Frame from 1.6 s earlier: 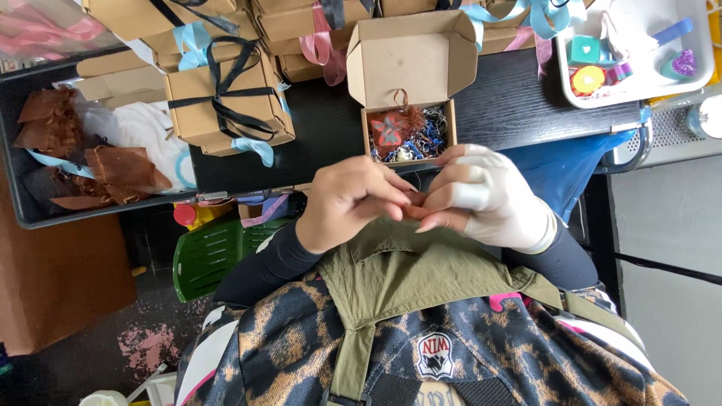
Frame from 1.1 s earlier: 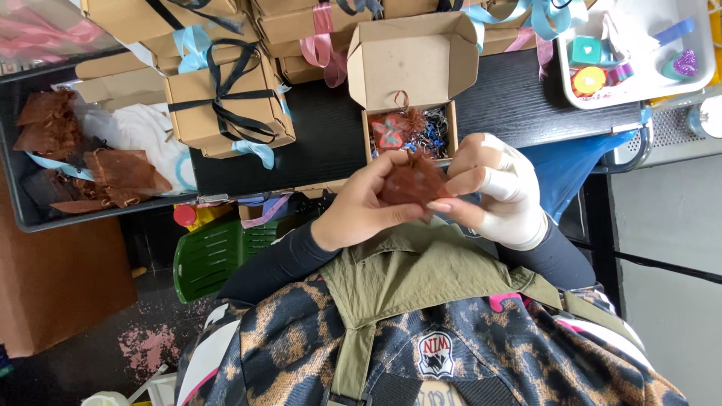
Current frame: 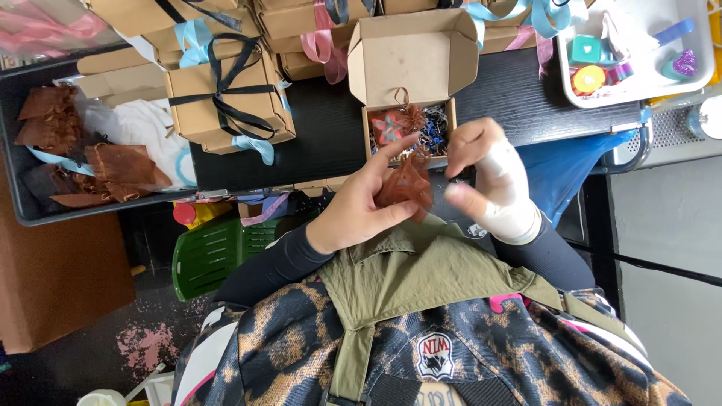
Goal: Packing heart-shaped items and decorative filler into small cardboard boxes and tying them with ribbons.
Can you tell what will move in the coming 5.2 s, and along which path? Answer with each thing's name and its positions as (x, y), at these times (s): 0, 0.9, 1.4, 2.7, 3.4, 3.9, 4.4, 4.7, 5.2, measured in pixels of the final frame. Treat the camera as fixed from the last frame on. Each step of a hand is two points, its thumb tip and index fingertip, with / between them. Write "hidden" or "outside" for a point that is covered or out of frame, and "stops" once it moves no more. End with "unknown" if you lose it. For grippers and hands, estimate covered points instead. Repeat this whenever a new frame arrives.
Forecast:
brown organza drawstring pouch: (406, 188) (418, 199) (406, 188) (406, 192) (402, 190) (386, 174) (387, 177) (393, 187) (397, 191)
left hand: (414, 206)/(412, 137) (413, 202)/(439, 175) (390, 166)/(413, 155) (398, 185)/(397, 169) (394, 167)/(396, 156) (368, 146)/(381, 151) (368, 148)/(389, 156) (381, 151)/(400, 161) (386, 150)/(407, 161)
right hand: (445, 192)/(456, 166) (438, 212)/(453, 183) (417, 212)/(419, 185) (405, 218)/(422, 198) (401, 218)/(428, 171) (391, 186)/(408, 173) (392, 202)/(407, 165) (397, 187)/(414, 172) (409, 195)/(427, 187)

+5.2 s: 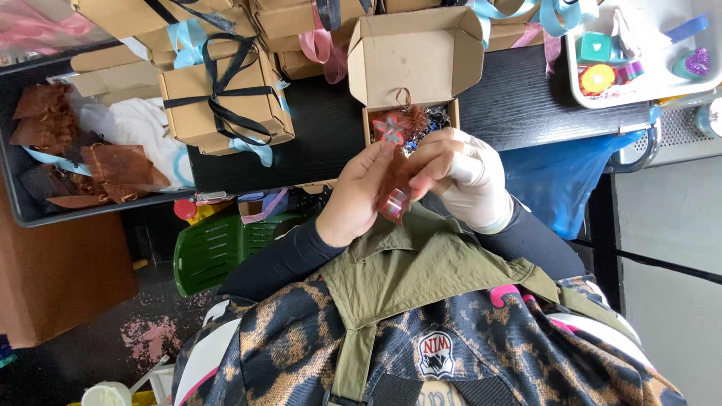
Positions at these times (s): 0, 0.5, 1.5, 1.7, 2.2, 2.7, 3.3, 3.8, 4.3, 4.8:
brown organza drawstring pouch: (395, 188) (399, 182) (405, 207) (405, 206) (403, 199) (408, 197) (408, 196) (406, 201) (383, 187) (385, 179)
left hand: (384, 146)/(406, 157) (374, 146)/(388, 159) (415, 221)/(379, 181) (413, 218)/(378, 177) (406, 210)/(380, 165) (408, 192)/(400, 175) (404, 184)/(393, 177) (408, 193)/(400, 179) (373, 156)/(374, 152) (358, 139)/(363, 138)
right hand: (407, 192)/(425, 184) (433, 190)/(448, 190) (415, 198)/(414, 191) (414, 197)/(408, 188) (416, 199)/(407, 182) (426, 168)/(425, 168) (437, 161)/(437, 153) (424, 166)/(428, 165) (420, 226)/(436, 174) (403, 207)/(419, 197)

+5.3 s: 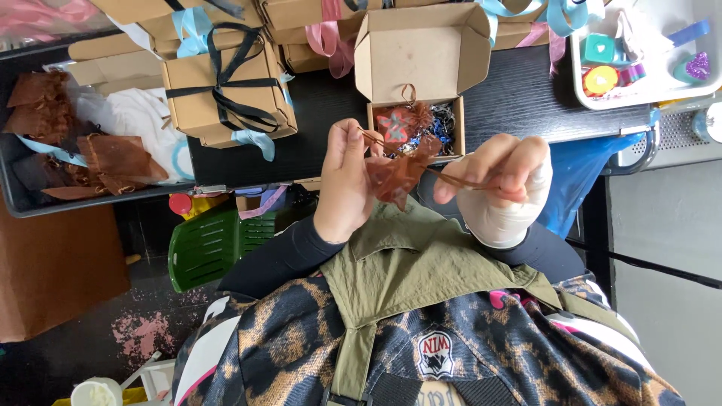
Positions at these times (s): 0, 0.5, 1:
brown organza drawstring pouch: (397, 175) (392, 165) (419, 163)
left hand: (354, 129)/(364, 132) (333, 125)/(337, 120) (425, 186)/(410, 121)
right hand: (517, 196)/(506, 183) (430, 187)/(425, 136) (439, 156)/(449, 151)

